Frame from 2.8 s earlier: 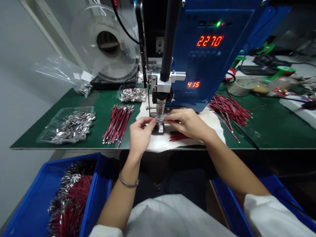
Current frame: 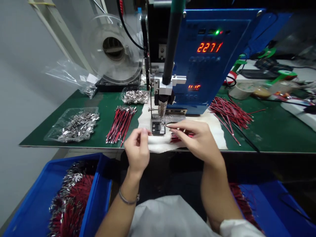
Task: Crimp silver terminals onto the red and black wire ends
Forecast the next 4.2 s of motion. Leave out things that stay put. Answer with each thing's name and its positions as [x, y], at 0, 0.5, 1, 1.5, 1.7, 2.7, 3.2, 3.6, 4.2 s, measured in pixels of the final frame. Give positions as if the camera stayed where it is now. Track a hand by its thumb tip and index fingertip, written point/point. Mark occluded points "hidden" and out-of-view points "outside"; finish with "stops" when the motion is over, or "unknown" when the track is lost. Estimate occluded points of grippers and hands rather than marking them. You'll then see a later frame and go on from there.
single red wire: [173, 129] [160, 138] [132, 130] [131, 129] [131, 129] hidden hidden hidden hidden
bundle of red and black wires with silver terminals: [120, 125] [120, 125] [120, 125] [120, 125] [120, 125] [122, 119] [121, 118] [120, 116] [117, 120]
left hand: [146, 130]/[151, 133] [162, 143]/[166, 148] [130, 122]/[122, 131] [118, 143]/[107, 128] [120, 143]/[111, 126] [127, 127]/[131, 119] [122, 126]/[127, 119] [120, 122]/[124, 117] [120, 136]/[108, 116]
right hand: [173, 130]/[169, 129] [166, 140]/[163, 131] [190, 141]/[193, 145] [191, 139]/[196, 147] [192, 140]/[196, 148] [197, 146]/[200, 155] [195, 146]/[199, 154] [195, 146]/[199, 154] [195, 141]/[198, 149]

